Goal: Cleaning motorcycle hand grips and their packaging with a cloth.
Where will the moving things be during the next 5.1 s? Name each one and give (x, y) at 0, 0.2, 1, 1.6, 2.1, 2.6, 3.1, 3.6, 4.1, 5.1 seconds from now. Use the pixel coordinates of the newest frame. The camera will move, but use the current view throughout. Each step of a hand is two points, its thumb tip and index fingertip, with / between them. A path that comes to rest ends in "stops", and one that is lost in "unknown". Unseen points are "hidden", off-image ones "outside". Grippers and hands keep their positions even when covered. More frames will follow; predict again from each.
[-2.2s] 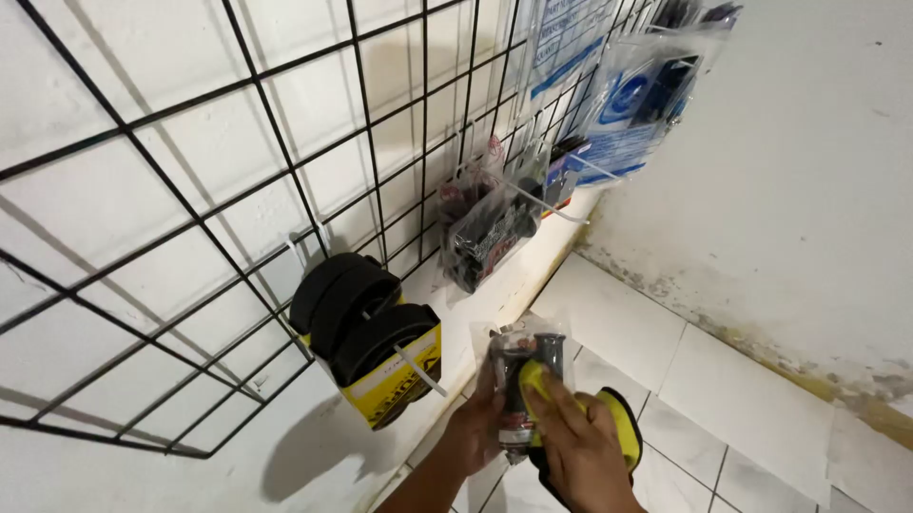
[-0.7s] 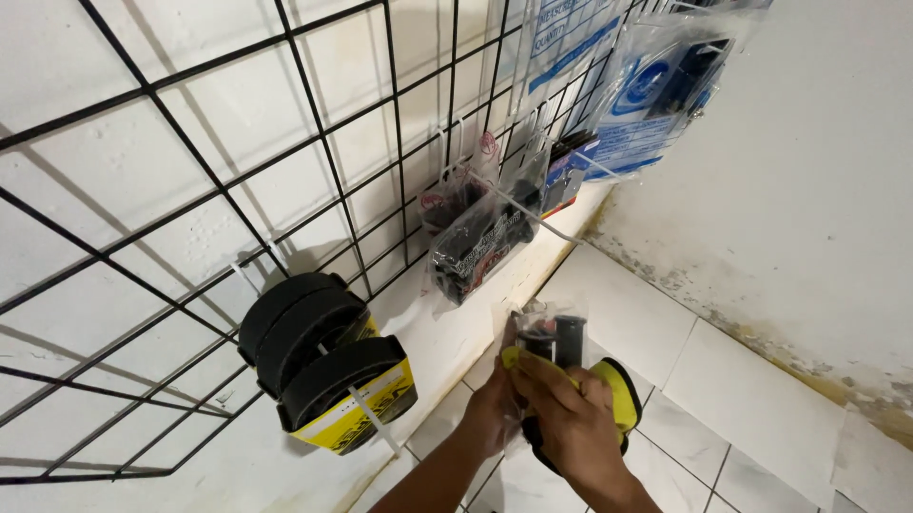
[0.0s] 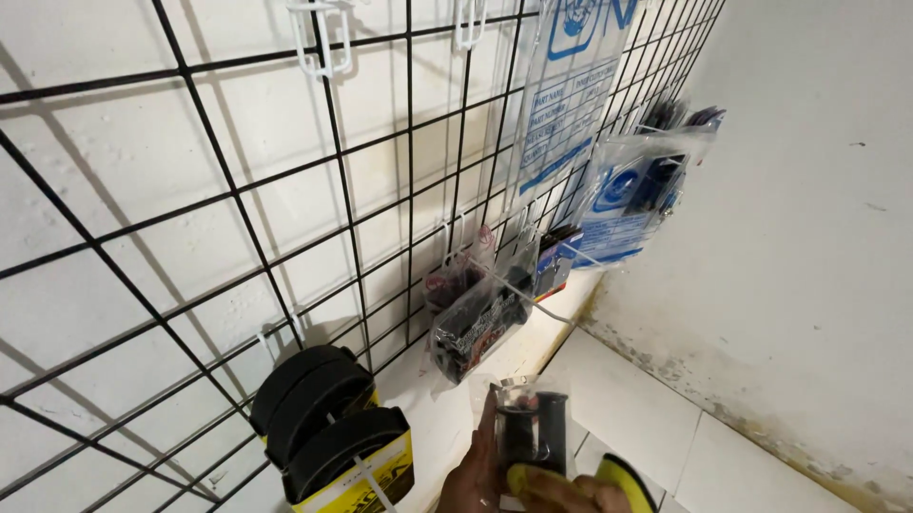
black hand grips in clear plastic bag: (529, 439) (531, 451) (535, 463) (538, 456) (516, 461) (519, 474) (539, 488) (529, 479) (524, 477) (515, 468)
yellow and black cloth: (592, 484) (589, 501) (614, 483) (604, 509) outside outside outside outside outside outside
left hand: (480, 429)/(505, 396) (489, 444)/(507, 400) (522, 511)/(515, 415) (515, 484)/(513, 402) (490, 477)/(501, 408) (498, 487)/(505, 417) (511, 492)/(526, 428) (505, 488)/(511, 413) (498, 480)/(514, 418) (495, 477)/(502, 406)
right hand: (536, 500)/(525, 483) (547, 494)/(538, 489) (582, 508)/(552, 490) outside outside outside/(569, 478) outside/(591, 465) outside/(580, 476) (576, 510)/(575, 460) outside

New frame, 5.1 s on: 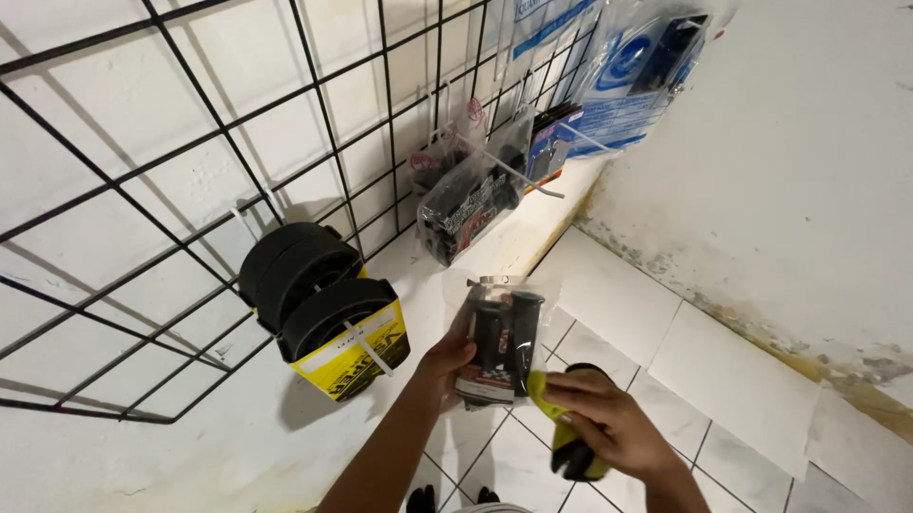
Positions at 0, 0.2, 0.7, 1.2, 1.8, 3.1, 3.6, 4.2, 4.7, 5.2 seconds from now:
black hand grips in clear plastic bag: (499, 345) (510, 355) (516, 354) (546, 353) (543, 352) (501, 323) (493, 312) (509, 329) (491, 323) (505, 333)
yellow and black cloth: (571, 420) (606, 390) (591, 384) (578, 389) (571, 395) (569, 376) (574, 372) (550, 385) (606, 375) (565, 394)
left hand: (479, 352)/(488, 291) (487, 361)/(493, 301) (491, 358)/(499, 301) (519, 404)/(516, 323) (513, 418)/(510, 333) (457, 315)/(463, 291) (446, 309)/(455, 282) (468, 334)/(464, 303) (450, 328)/(445, 289) (470, 339)/(464, 294)
right hand: (563, 420)/(542, 393) (611, 382)/(603, 350) (557, 395)/(534, 374) (546, 405)/(527, 373) (530, 401)/(511, 373) (532, 397)/(514, 389) (552, 388)/(543, 379) (518, 417)/(505, 404) (588, 369)/(582, 353) (535, 416)/(522, 402)

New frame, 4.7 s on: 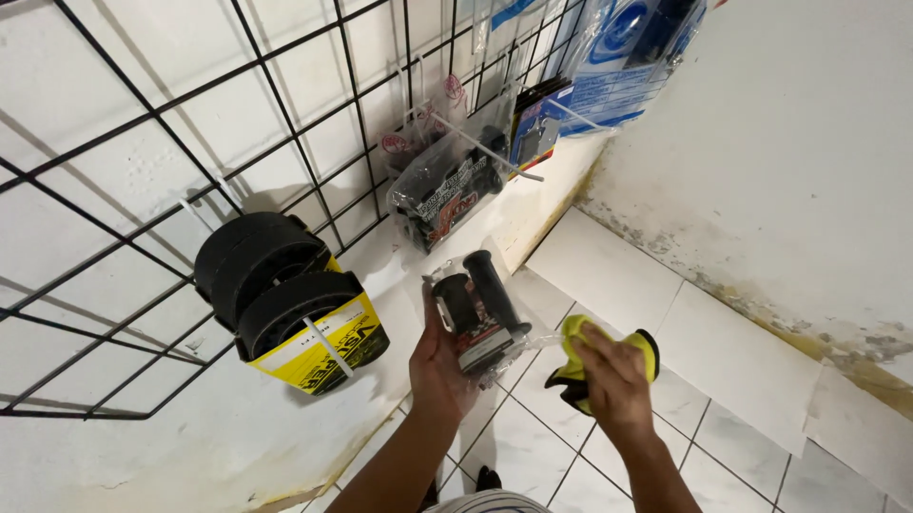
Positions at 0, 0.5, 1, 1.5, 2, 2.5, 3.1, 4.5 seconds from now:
black hand grips in clear plastic bag: (479, 313) (493, 324) (514, 354) (516, 377) (509, 390) (508, 377) stops
yellow and black cloth: (596, 365) (554, 385) (590, 371) (580, 380) (562, 439) (571, 383) (555, 403) (592, 352)
left hand: (437, 319)/(433, 279) (457, 331)/(451, 284) (474, 347)/(496, 297) (464, 358)/(489, 309) (463, 353)/(488, 325) (467, 391)/(486, 342) (475, 398)/(498, 325) (492, 419)/(492, 321)
right hand: (578, 358)/(572, 343) (524, 407)/(510, 394) (583, 380)/(570, 362) (591, 391)/(590, 372) (577, 412)/(585, 400) (593, 383)/(596, 363) (540, 429)/(556, 402) (585, 370)/(579, 348)

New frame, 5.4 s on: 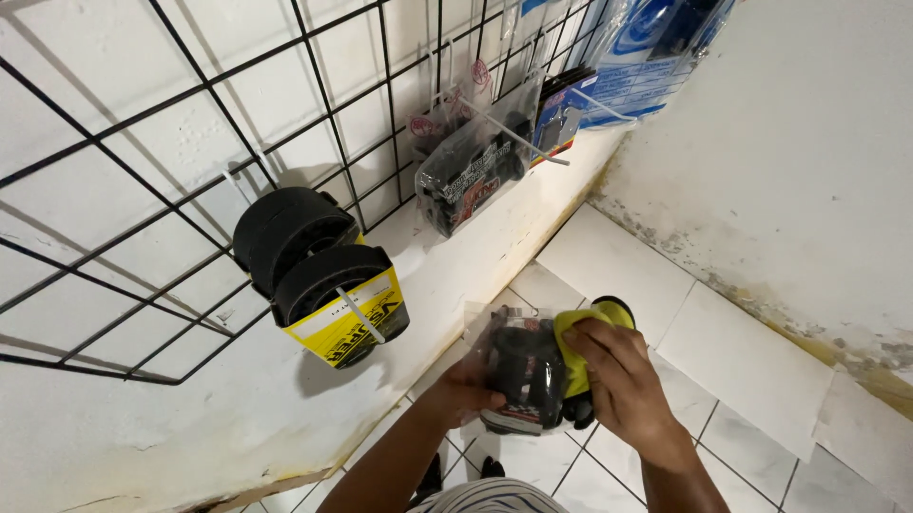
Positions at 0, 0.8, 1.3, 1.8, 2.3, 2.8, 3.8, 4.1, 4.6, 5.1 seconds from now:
black hand grips in clear plastic bag: (521, 370) (504, 342) (515, 381) (556, 354) (550, 341) (542, 348) (522, 346) (518, 337) (493, 356) (505, 325)
yellow and black cloth: (588, 349) (567, 418) (610, 387) (629, 364) (607, 378) (610, 374) (554, 349) (535, 376) (532, 379) (518, 392)
left hand: (501, 411)/(511, 313) (476, 373)/(489, 298) (476, 382)/(536, 345) (463, 360)/(485, 305) (534, 386)/(519, 309) (497, 340)/(519, 342) (474, 349)/(498, 322) (462, 352)/(483, 323) (445, 354)/(473, 329) (435, 343)/(460, 314)
right hand: (579, 361)/(565, 337) (582, 397)/(562, 362) (599, 349)/(582, 322) (599, 324)/(594, 319) (611, 324)/(603, 324) (629, 326)/(622, 318) (549, 334)/(552, 301) (514, 376)/(508, 339) (509, 378)/(493, 348) (501, 405)/(485, 383)

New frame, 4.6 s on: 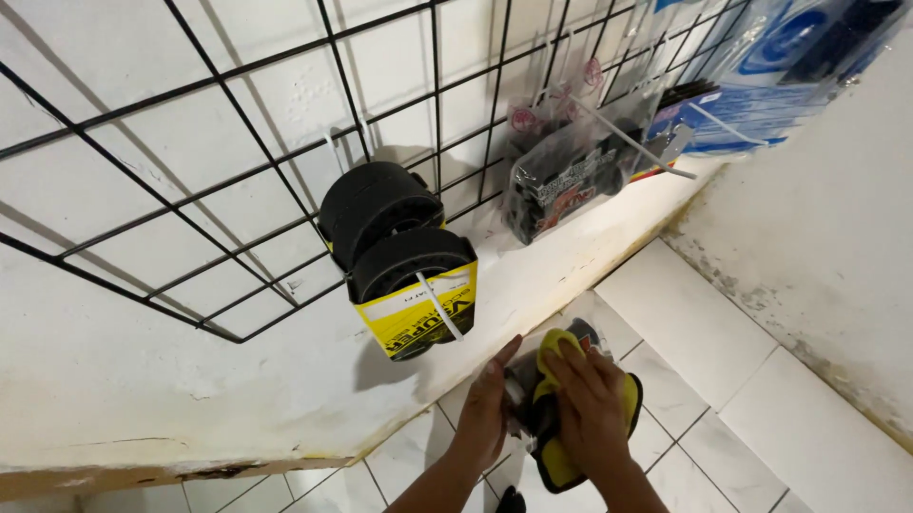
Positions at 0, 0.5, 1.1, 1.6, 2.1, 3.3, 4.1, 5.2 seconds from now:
black hand grips in clear plastic bag: (542, 373) (560, 344) (557, 357) (585, 347) (589, 344) (597, 347) (554, 360) (553, 382)
yellow and black cloth: (579, 406) (561, 416) (600, 431) (587, 396) (596, 372) (573, 379) (676, 369) (602, 408)
left hand: (493, 362)/(525, 341) (484, 349)/(513, 324) (485, 342)/(518, 324) (511, 328)/(546, 316) (529, 343)/(558, 329) (546, 371)/(547, 354) (522, 351)/(536, 353) (538, 369)/(540, 368)
right hand: (554, 400)/(542, 366) (540, 427)/(527, 400) (588, 438)/(582, 419) (532, 414)/(531, 383) (564, 399)/(543, 371) (556, 388)/(560, 335) (657, 384)/(658, 340) (585, 422)/(595, 354)

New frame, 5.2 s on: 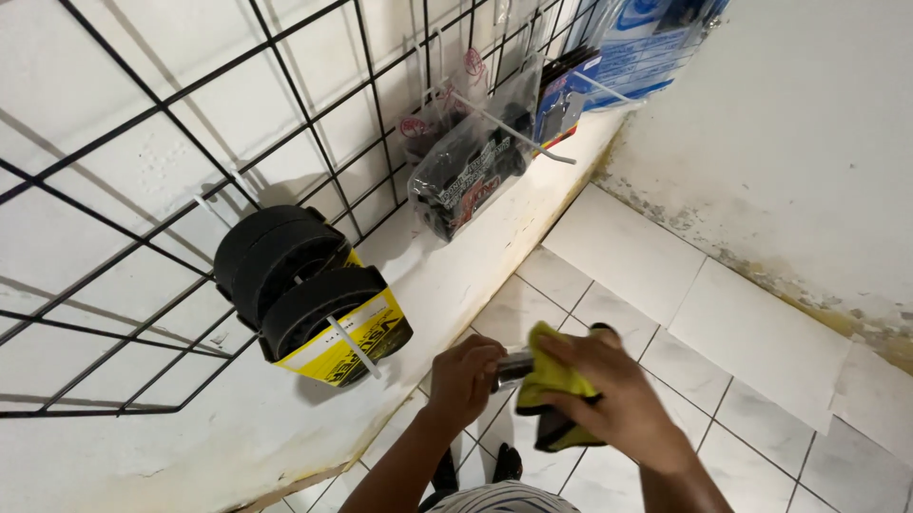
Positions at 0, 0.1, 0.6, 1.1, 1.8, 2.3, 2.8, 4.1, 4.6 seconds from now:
black hand grips in clear plastic bag: (514, 368) (514, 368) (517, 370) (507, 358) (510, 369) (524, 361) (526, 387) (516, 399) (522, 402)
yellow and black cloth: (559, 385) (544, 383) (611, 366) (615, 393) (580, 400) (596, 403) (571, 379) (566, 406) (569, 397)
left hand: (496, 359)/(500, 356) (504, 369)/(507, 361) (475, 352)/(489, 352) (431, 322)/(451, 331) (426, 338)/(450, 350) (461, 336)/(445, 306) (524, 369)/(520, 367) (506, 381)/(501, 385) (517, 388)/(510, 390)
right hand: (547, 400)/(544, 336) (518, 401)/(516, 338) (585, 372)/(579, 339) (627, 371)/(616, 337) (568, 378)/(563, 354) (591, 382)/(574, 354) (574, 400)/(553, 372) (544, 414)/(537, 377) (540, 418)/(536, 381)

